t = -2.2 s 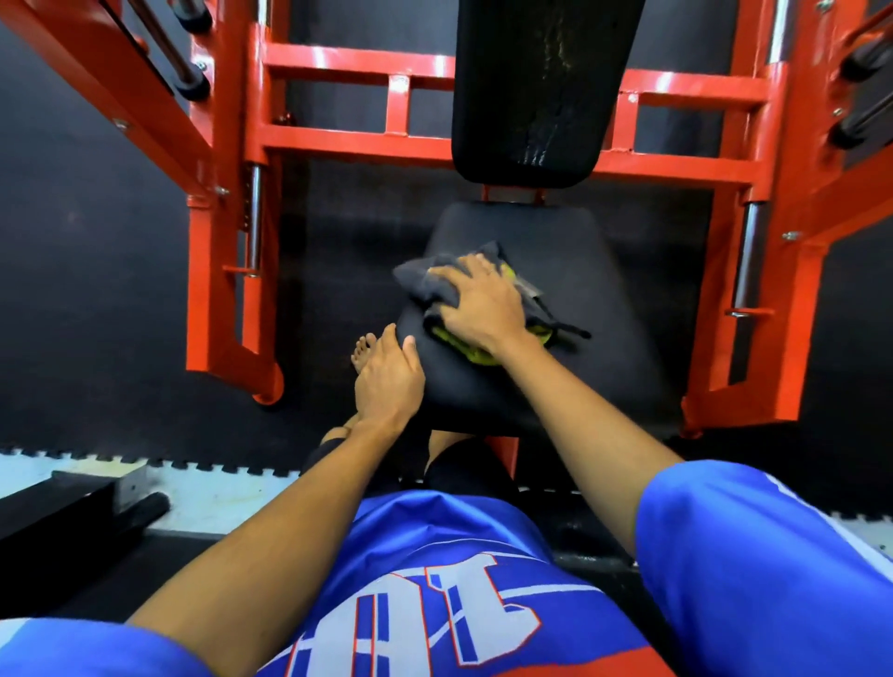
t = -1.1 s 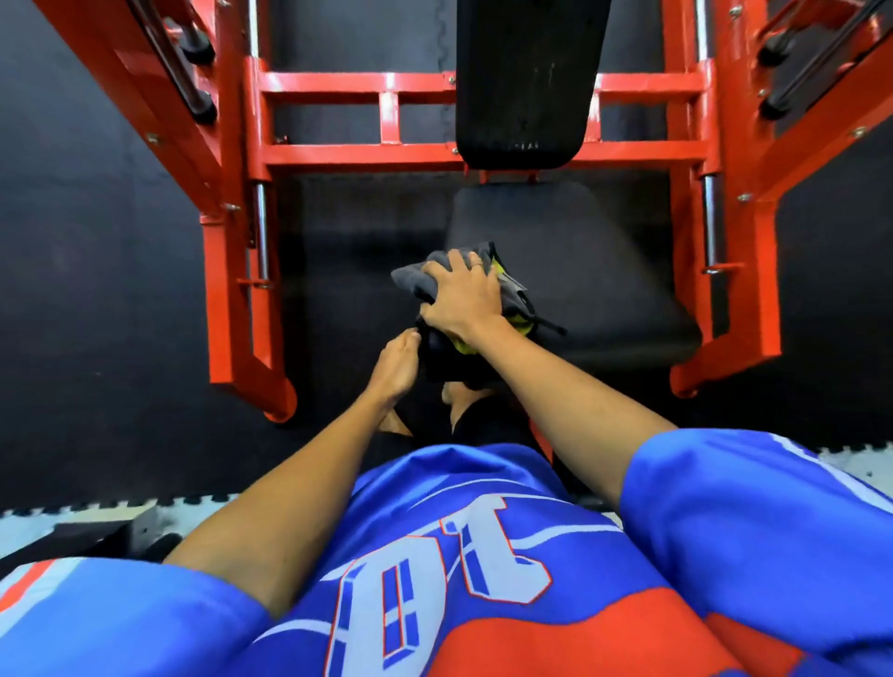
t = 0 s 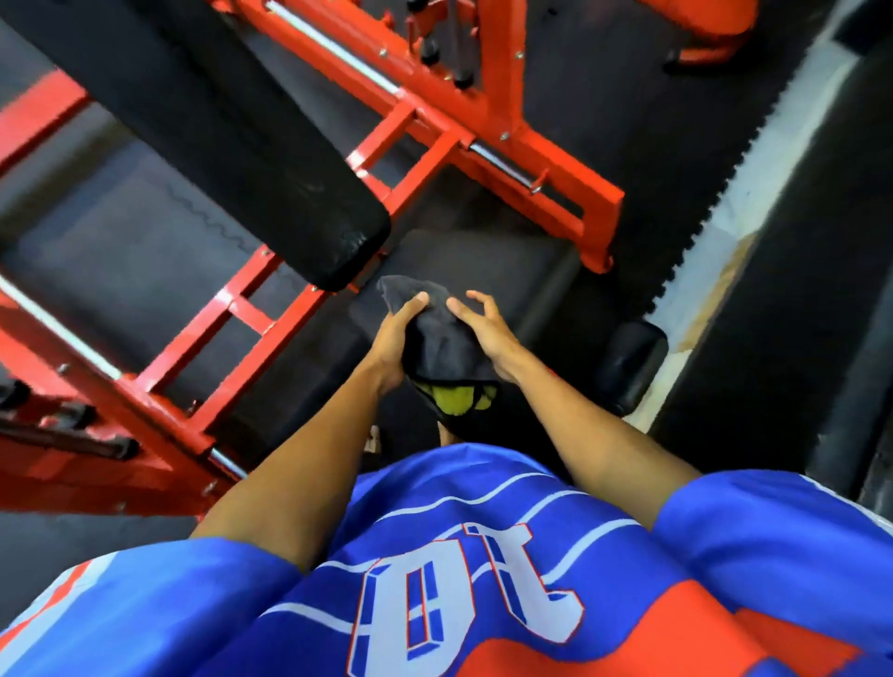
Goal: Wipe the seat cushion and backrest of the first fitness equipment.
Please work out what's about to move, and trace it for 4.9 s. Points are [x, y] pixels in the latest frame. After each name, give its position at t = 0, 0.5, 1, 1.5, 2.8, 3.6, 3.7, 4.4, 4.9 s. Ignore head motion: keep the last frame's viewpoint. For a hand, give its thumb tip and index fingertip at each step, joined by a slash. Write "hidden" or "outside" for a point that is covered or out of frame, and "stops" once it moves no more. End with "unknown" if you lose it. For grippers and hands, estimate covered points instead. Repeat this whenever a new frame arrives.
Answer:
gray and yellow cleaning cloth: [442, 342] [522, 373] [586, 461] [619, 533] [591, 485] [588, 496] [596, 473] [602, 475] [584, 510]
left hand: [431, 296]/[436, 306] [506, 339]/[492, 344] [587, 442]/[600, 437] [620, 537]/[609, 526] [562, 463]/[563, 435] [565, 464]/[564, 437] [567, 463]/[565, 436] [562, 463]/[561, 435] [570, 461]/[568, 433]
right hand: [448, 306]/[464, 300] [559, 357]/[593, 359] [631, 464]/[603, 464] [646, 535]/[626, 530] [572, 495]/[603, 485] [577, 488]/[604, 483] [581, 468]/[606, 455] [582, 474]/[609, 469] [574, 505]/[596, 505]

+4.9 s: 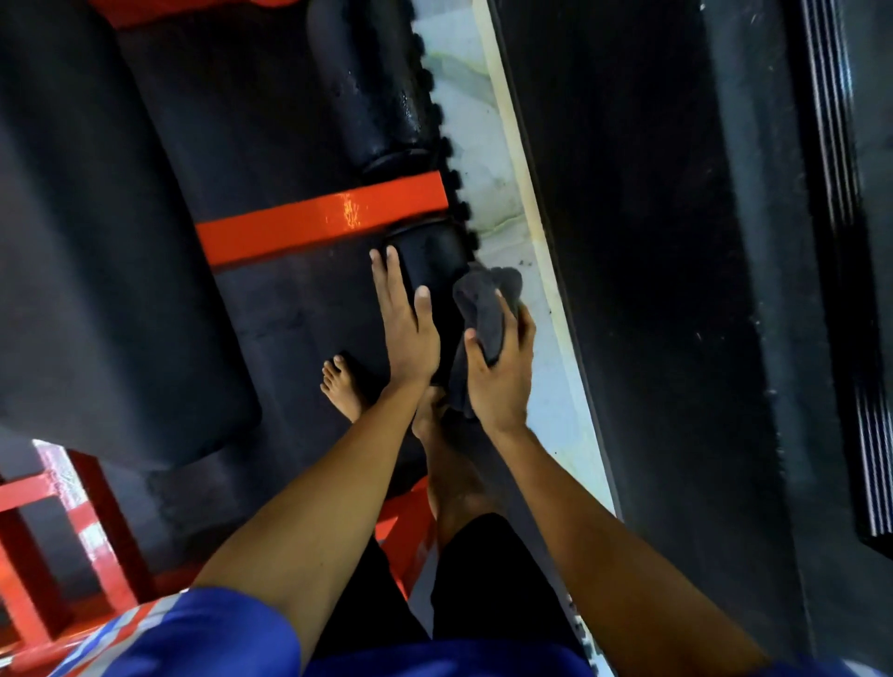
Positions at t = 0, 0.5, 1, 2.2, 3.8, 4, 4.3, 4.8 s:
gray and yellow cleaning cloth: [484, 318] [466, 321] [467, 325] [476, 338] [466, 290] [445, 277] [484, 271] [472, 245]
left hand: [421, 284]/[390, 253] [415, 291]/[391, 255] [411, 290]/[378, 261] [406, 292]/[377, 275] [398, 285]/[418, 294] [390, 280]/[414, 283] [406, 281]/[387, 280] [403, 285]/[378, 279]
right hand: [468, 329]/[494, 296] [453, 353]/[468, 300] [458, 367]/[469, 312] [464, 373]/[476, 320] [444, 318]/[462, 264] [421, 308]/[414, 248] [461, 285]/[489, 250] [460, 237]/[487, 214]

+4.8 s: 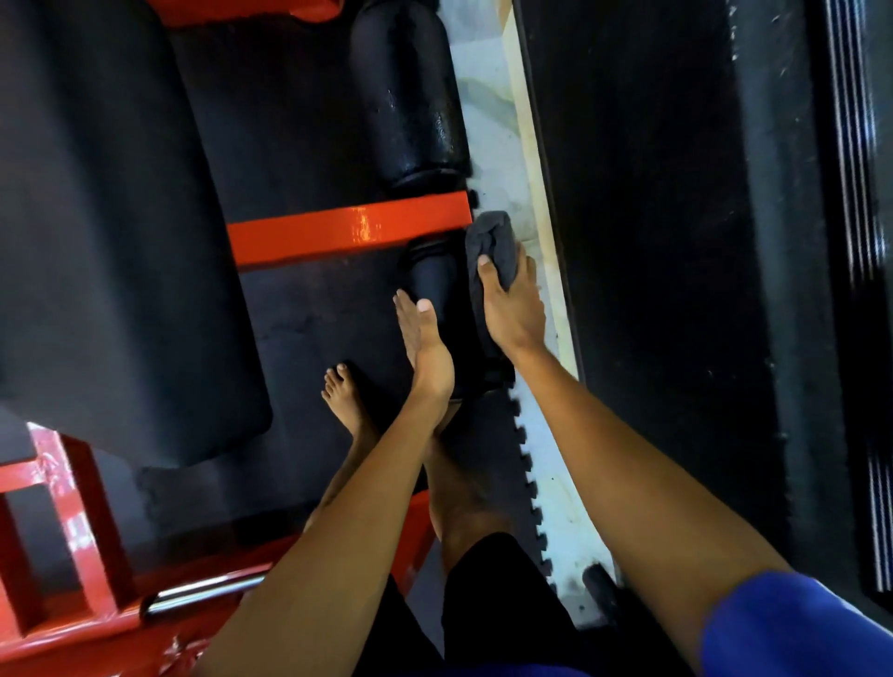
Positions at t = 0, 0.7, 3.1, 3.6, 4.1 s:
gray and yellow cleaning cloth: [493, 265] [469, 333] [479, 309] [483, 361] [469, 319]
left hand: [423, 299]/[397, 290] [410, 308]/[440, 312] unknown
right hand: [483, 257]/[510, 236] [456, 354]/[474, 304] [448, 326]/[469, 276] [464, 391]/[483, 341] [441, 363]/[463, 300]

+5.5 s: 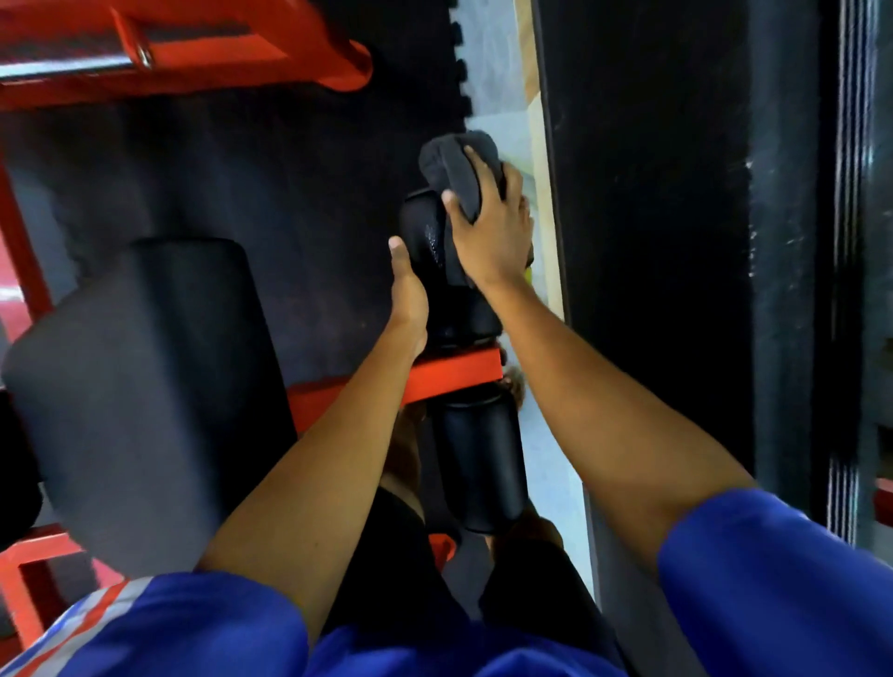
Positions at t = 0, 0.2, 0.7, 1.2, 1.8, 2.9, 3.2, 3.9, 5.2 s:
gray and yellow cleaning cloth: [467, 188] [467, 249] [477, 197] [476, 213] [463, 231] [467, 304] [452, 211] [482, 197] [484, 207]
left hand: [396, 230]/[419, 254] [403, 235]/[437, 257] [404, 239]/[411, 254] [406, 238]/[421, 253] [394, 262]/[412, 273] [395, 250]/[431, 268] [398, 258]/[415, 278] [399, 257]/[405, 260] [388, 241]/[407, 245]
right hand: [449, 201]/[476, 160] [453, 293]/[476, 244] [459, 213]/[484, 173] [453, 218]/[478, 177] [439, 240]/[458, 191] [453, 338]/[471, 284] [439, 220]/[460, 170] [472, 195]/[503, 170] [480, 214]/[506, 190]

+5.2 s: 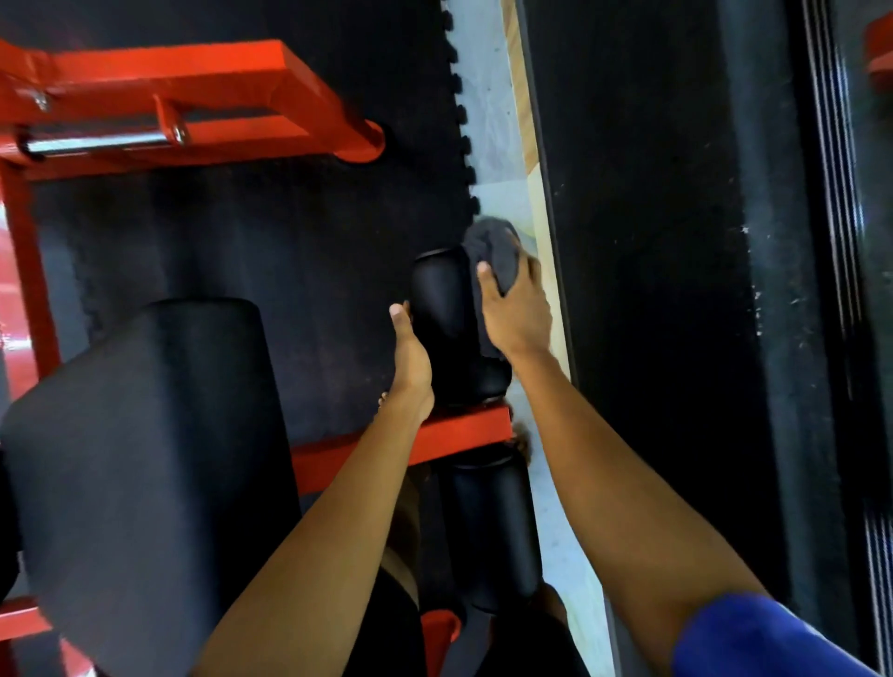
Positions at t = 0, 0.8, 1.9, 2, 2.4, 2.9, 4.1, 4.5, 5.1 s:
gray and yellow cleaning cloth: [493, 268] [510, 324] [490, 278] [470, 301] [514, 344] [487, 300] [479, 277] [489, 400] [419, 609]
left hand: [399, 300]/[417, 304] [407, 291]/[433, 311] [408, 288]/[444, 308] [408, 294]/[444, 308] [393, 297]/[417, 297] [402, 306]/[419, 303] [422, 335]/[420, 333] [419, 372]/[440, 365] outside/[271, 625]
right hand: [489, 275]/[513, 252] [495, 332]/[525, 308] [475, 283]/[504, 250] [454, 335]/[464, 289] [498, 352]/[528, 328] [459, 310]/[481, 266] [453, 288]/[474, 245] [476, 439]/[479, 379] [407, 633]/[409, 546]

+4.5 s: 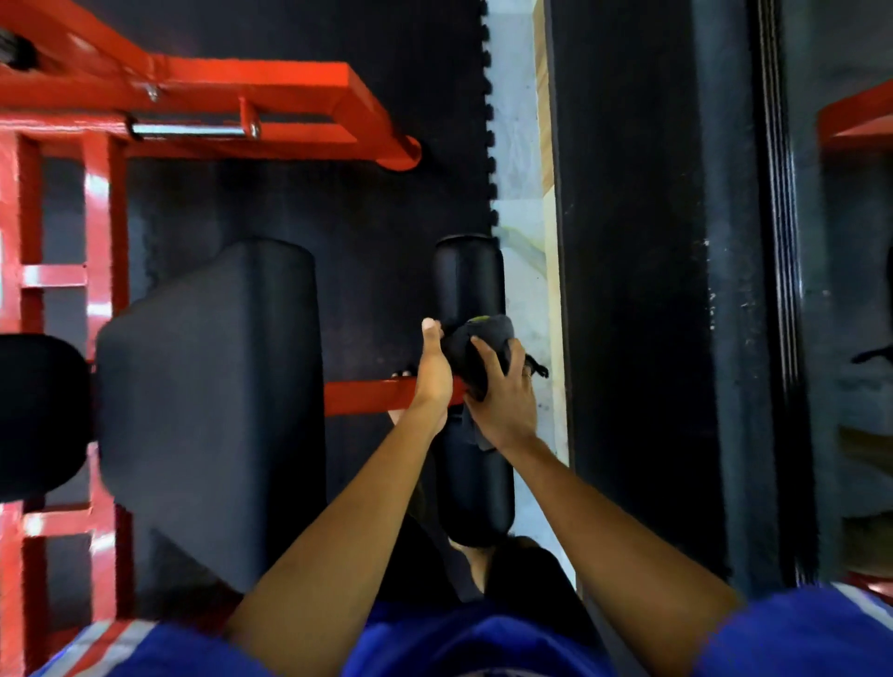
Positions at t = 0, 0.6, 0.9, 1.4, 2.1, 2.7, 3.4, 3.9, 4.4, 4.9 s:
gray and yellow cleaning cloth: [484, 360] [412, 477] [275, 582] outside outside outside outside outside outside outside
left hand: [431, 321]/[448, 322] [268, 513]/[303, 473] [95, 652]/[188, 585] outside outside unknown
right hand: [470, 393]/[478, 341] [401, 494]/[411, 425] [249, 602]/[258, 525] outside outside unknown

